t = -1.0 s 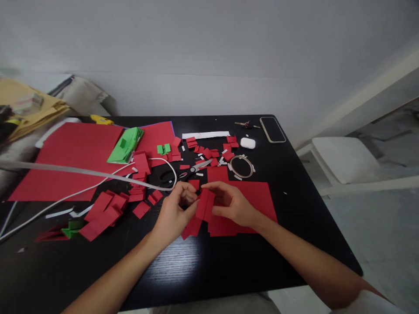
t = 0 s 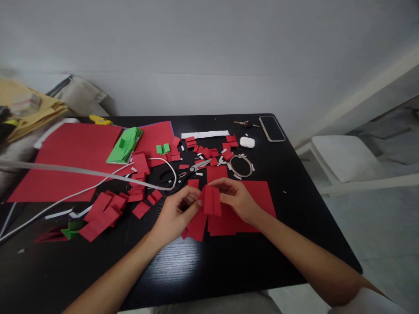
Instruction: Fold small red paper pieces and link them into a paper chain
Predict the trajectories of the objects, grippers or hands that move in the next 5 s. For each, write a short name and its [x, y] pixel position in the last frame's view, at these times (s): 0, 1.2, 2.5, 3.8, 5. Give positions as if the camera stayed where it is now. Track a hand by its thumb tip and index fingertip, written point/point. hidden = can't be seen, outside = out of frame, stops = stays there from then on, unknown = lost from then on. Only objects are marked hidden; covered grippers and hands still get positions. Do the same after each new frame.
folded red paper strip: [208, 203] [200, 191] stops
left hand: [202, 199]/[203, 200] [191, 192]/[193, 181] [200, 199]/[198, 190] [202, 200]/[202, 188] [197, 197]/[201, 192]
right hand: [212, 196]/[209, 186] [207, 206]/[213, 187] [208, 199]/[207, 195] [212, 194]/[209, 185] [211, 192]/[210, 183]

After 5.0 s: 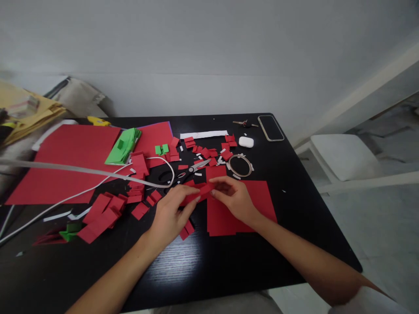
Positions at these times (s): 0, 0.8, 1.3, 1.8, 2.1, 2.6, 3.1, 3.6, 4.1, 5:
folded red paper strip: [199, 194] [196, 202] [201, 213] [204, 216] [198, 215] [200, 218] [195, 220] [198, 220] [204, 218] [203, 228]
left hand: [196, 198]/[200, 193] [201, 201]/[203, 194] [194, 201]/[198, 197] [198, 204]/[205, 202] [198, 203]/[202, 200] [198, 201]/[201, 197] [200, 202]/[201, 201] [200, 203]/[202, 201] [199, 204]/[207, 205] [195, 214]/[209, 212]
right hand: [210, 192]/[209, 183] [206, 198]/[204, 190] [208, 198]/[204, 192] [207, 202]/[206, 194] [206, 202]/[208, 197] [207, 202]/[206, 202] [206, 208]/[202, 206] [207, 205]/[203, 204] [207, 203]/[207, 199] [204, 214]/[206, 203]

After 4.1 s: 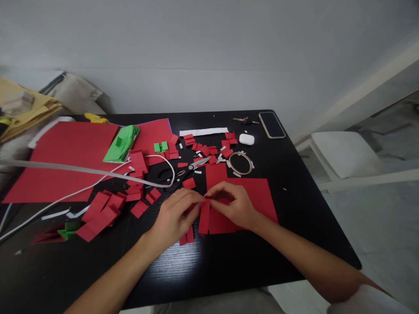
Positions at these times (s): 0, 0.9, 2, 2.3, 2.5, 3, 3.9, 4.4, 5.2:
folded red paper strip: [204, 216] [203, 226] [206, 221] stops
left hand: [199, 202]/[207, 204] [195, 212]/[208, 210] [198, 209]/[203, 207] stops
right hand: [207, 201]/[207, 197] [204, 212]/[206, 201] [205, 211]/[209, 201] [205, 207]/[209, 200] stops

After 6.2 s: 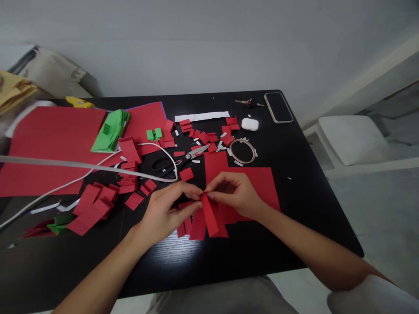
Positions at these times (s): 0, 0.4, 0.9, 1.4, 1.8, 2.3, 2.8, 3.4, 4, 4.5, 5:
left hand: [199, 201]/[200, 195] [199, 200]/[200, 196] [198, 196]/[201, 199] [197, 200]/[199, 204] [194, 199]/[202, 191] [199, 203]/[206, 193] [201, 205]/[207, 196] [198, 203]/[205, 194] [197, 203]/[204, 197] [198, 207]/[204, 206] [198, 207]/[203, 203]
right hand: [205, 196]/[207, 192] [205, 195]/[208, 189] [206, 197]/[209, 194] [204, 200]/[207, 195] [205, 197]/[208, 192] [204, 201]/[211, 189] [204, 202]/[207, 189] [209, 193]/[207, 187] [210, 207]/[206, 209] [208, 209]/[207, 214] [209, 211]/[213, 207]

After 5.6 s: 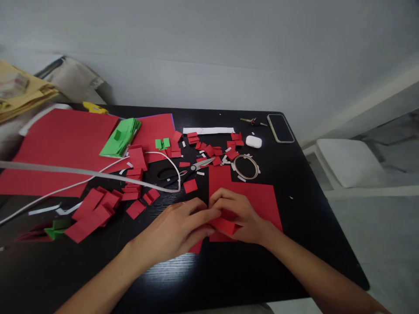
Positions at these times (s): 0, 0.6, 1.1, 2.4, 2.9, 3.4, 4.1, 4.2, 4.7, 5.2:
folded red paper strip: [219, 226] [199, 226] [203, 232] [208, 227] [210, 226] [213, 224] [212, 233] [214, 236] [214, 237] [211, 234]
left hand: [210, 227]/[219, 215] [193, 220]/[203, 218] [192, 219]/[203, 219] [194, 217]/[203, 217] [189, 217]/[206, 213] [196, 223]/[207, 210] [200, 215]/[200, 222] [198, 219]/[199, 225] [201, 224]/[201, 226] [200, 221]/[199, 226]
right hand: [210, 224]/[213, 220] [209, 234]/[207, 218] [213, 230]/[208, 219] [216, 216]/[210, 219] [215, 218]/[208, 216] [212, 222]/[207, 216] [214, 228]/[204, 225] [213, 230]/[204, 226] [209, 234]/[202, 228] [208, 227]/[203, 221]

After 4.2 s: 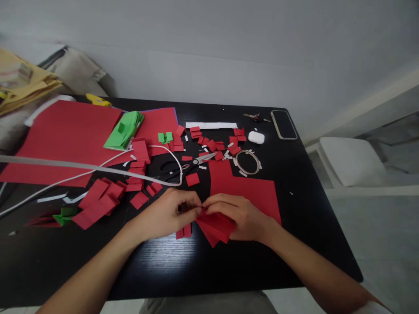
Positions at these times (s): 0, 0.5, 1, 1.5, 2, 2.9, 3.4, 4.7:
folded red paper strip: [215, 227] [215, 228] [212, 225] [211, 228] [210, 230] [204, 227] [209, 221] [214, 212]
left hand: [199, 210]/[201, 217] [202, 215]/[202, 217] [202, 213]/[201, 217] [205, 213]/[202, 218] [208, 214]/[205, 216] [203, 208]/[205, 204] [203, 208]/[206, 202] [201, 206]/[206, 199]
right hand: [214, 221]/[205, 217] [210, 225]/[204, 219] [209, 218]/[204, 212] [211, 213]/[204, 214] [208, 216]/[202, 214] [213, 208]/[213, 211] [211, 207]/[209, 208] [209, 201]/[209, 204]

